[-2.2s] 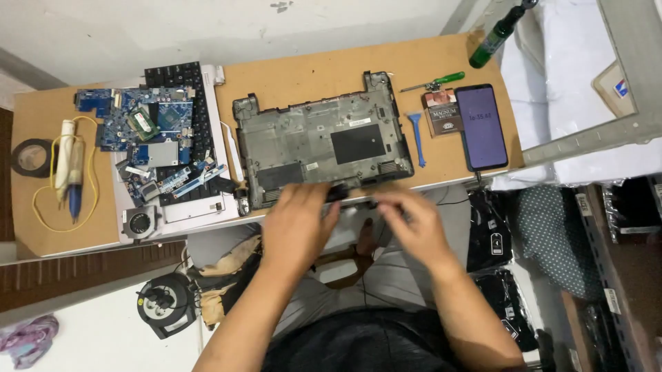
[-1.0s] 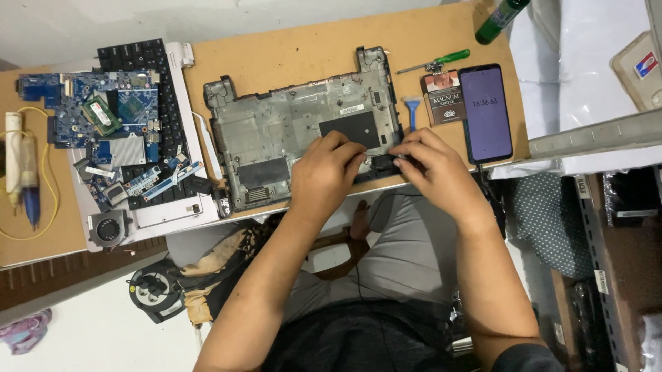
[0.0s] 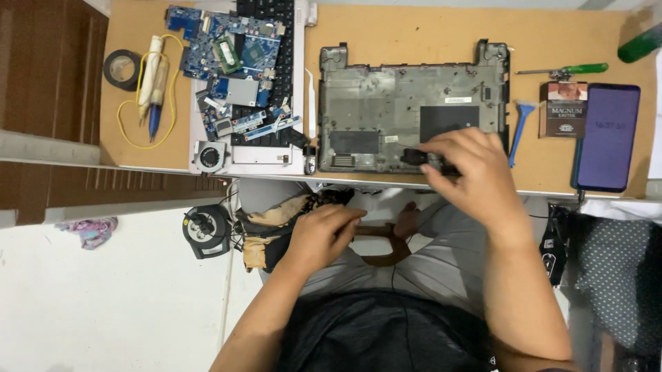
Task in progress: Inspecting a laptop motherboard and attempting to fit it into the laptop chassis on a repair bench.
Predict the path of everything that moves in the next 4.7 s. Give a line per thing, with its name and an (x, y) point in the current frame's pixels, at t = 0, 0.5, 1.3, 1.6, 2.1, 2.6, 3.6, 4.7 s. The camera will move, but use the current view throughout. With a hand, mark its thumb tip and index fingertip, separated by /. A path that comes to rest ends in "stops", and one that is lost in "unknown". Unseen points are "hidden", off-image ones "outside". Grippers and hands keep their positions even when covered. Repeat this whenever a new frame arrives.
small black laptop speaker: (416, 157) (345, 162) (348, 162) (344, 162) (348, 151) (347, 149) (344, 155) (341, 162)
left hand: (356, 222)/(364, 215) (335, 212)/(343, 205) (330, 166)/(329, 161) (331, 153)/(337, 147) (334, 145)/(339, 131) (331, 154)/(339, 146) (326, 145)/(332, 150) (325, 170)/(331, 162)
right hand: (423, 168)/(423, 151) (358, 165)/(355, 157) (359, 156)/(358, 155) (352, 163)/(350, 164) (363, 155)/(359, 127) (358, 164)/(357, 143) (350, 163)/(345, 145) (351, 163)/(349, 156)

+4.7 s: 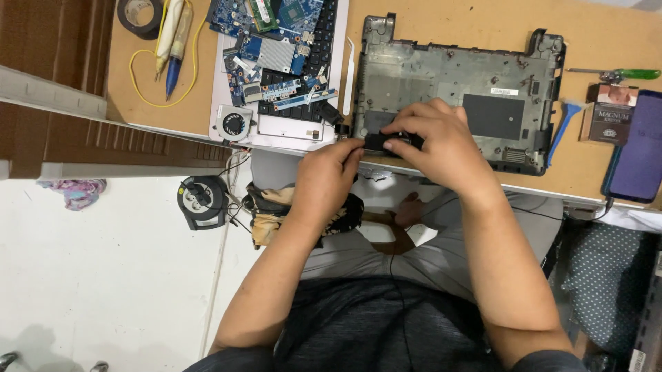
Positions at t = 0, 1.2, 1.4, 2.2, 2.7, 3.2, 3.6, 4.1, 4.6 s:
left hand: (357, 149)/(364, 140) (372, 142)/(360, 139) (374, 144)/(359, 141) (376, 167)/(379, 143) (368, 153)/(377, 146) (369, 152)/(381, 143) (363, 156)/(379, 140) (366, 160)/(377, 145) (366, 149)/(378, 141)
right hand: (389, 144)/(388, 136) (389, 137)/(390, 136) (389, 138)/(388, 136) (395, 168)/(391, 145) (399, 157)/(395, 142) stops

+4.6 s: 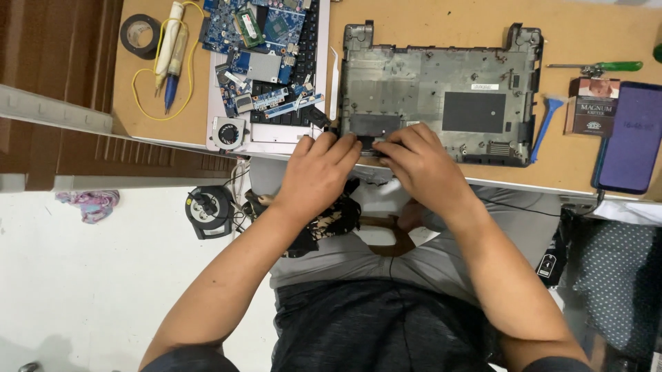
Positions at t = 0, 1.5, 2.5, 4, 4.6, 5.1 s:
small black laptop speaker: (319, 118) (319, 118) (318, 122) (408, 159) (420, 156) (378, 186)
black and tan patterned cloth: (323, 222) (323, 222) (323, 222) (317, 213) (316, 214) (306, 203)
left hand: (349, 152)/(360, 143) (355, 148)/(357, 140) (303, 123)/(319, 108) (302, 212)/(307, 206) (282, 201)/(285, 190) (295, 192)/(283, 163)
right hand: (383, 157)/(376, 146) (381, 155)/(381, 146) (388, 219)/(382, 214) (421, 167)/(414, 149) (439, 164)/(432, 147) (391, 189)/(385, 175)

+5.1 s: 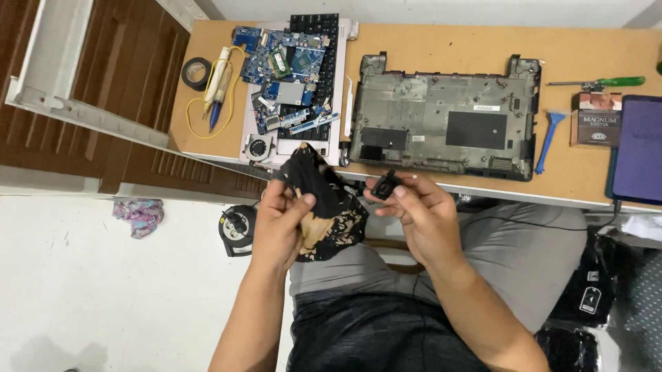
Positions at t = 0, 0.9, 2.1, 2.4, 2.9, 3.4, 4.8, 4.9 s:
black and tan patterned cloth: (323, 207) (322, 218) (341, 219) (330, 210) (320, 216) stops
left hand: (312, 194)/(303, 169) (279, 209)/(286, 200) (304, 210)/(314, 203) (376, 206)/(365, 174) (378, 199)/(376, 195) (371, 199)/(376, 197) (361, 184)/(378, 198) (361, 187)/(383, 196)
right hand: (396, 189)/(391, 176) (385, 187)/(376, 180) (396, 192)/(389, 185) (394, 198)/(388, 189) (385, 198)/(381, 191) (387, 195)/(382, 190) (390, 194)/(389, 186) (392, 193)/(392, 185)

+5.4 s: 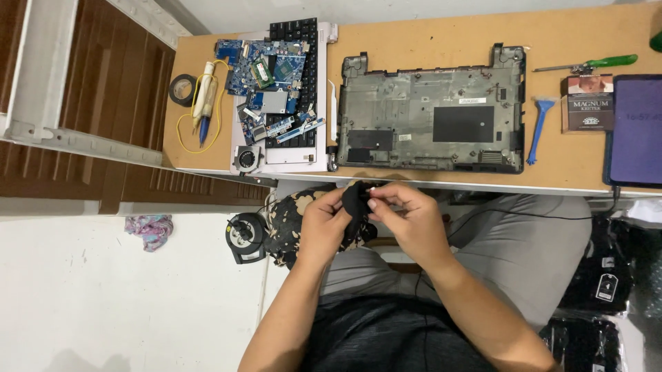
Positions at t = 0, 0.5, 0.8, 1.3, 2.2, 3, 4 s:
small black laptop speaker: (366, 198) (364, 196) (362, 195) (364, 194) (367, 191) hidden (487, 155)
black and tan patterned cloth: (303, 224) (300, 223) (302, 220) (298, 221) (305, 218) (316, 214) (314, 198)
left hand: (360, 198)/(362, 185) (359, 208)/(364, 195) (342, 207)/(358, 209) (363, 202)/(372, 198) (351, 200)/(361, 194) (382, 211)/(384, 209) (279, 247)/(283, 227)
right hand: (371, 203)/(369, 194) (367, 201)/(360, 194) (365, 202)/(361, 194) (370, 197)/(368, 192) (374, 194)/(389, 180) (388, 189)/(380, 177) (495, 170)/(512, 134)

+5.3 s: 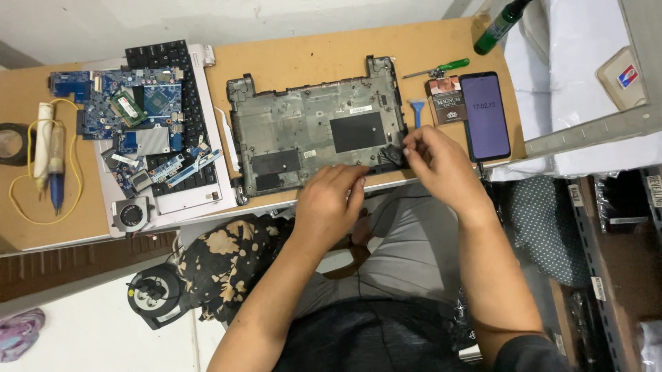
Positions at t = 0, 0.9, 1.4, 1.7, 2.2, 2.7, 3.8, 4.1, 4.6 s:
left hand: (361, 181)/(368, 172) (357, 180)/(363, 173) (356, 179)/(365, 171) (386, 167)/(383, 154) (380, 151)/(387, 147) (385, 147)/(391, 144) (348, 167)/(349, 165) (334, 187)/(340, 184) (336, 190)/(340, 179)
right hand: (407, 155)/(404, 147) (411, 160)/(392, 140) (406, 160)/(393, 136) (408, 153)/(413, 143) (420, 156)/(417, 146) (410, 170)/(414, 153) (401, 162)/(393, 156) (396, 163)/(390, 155) (393, 163)/(388, 161)

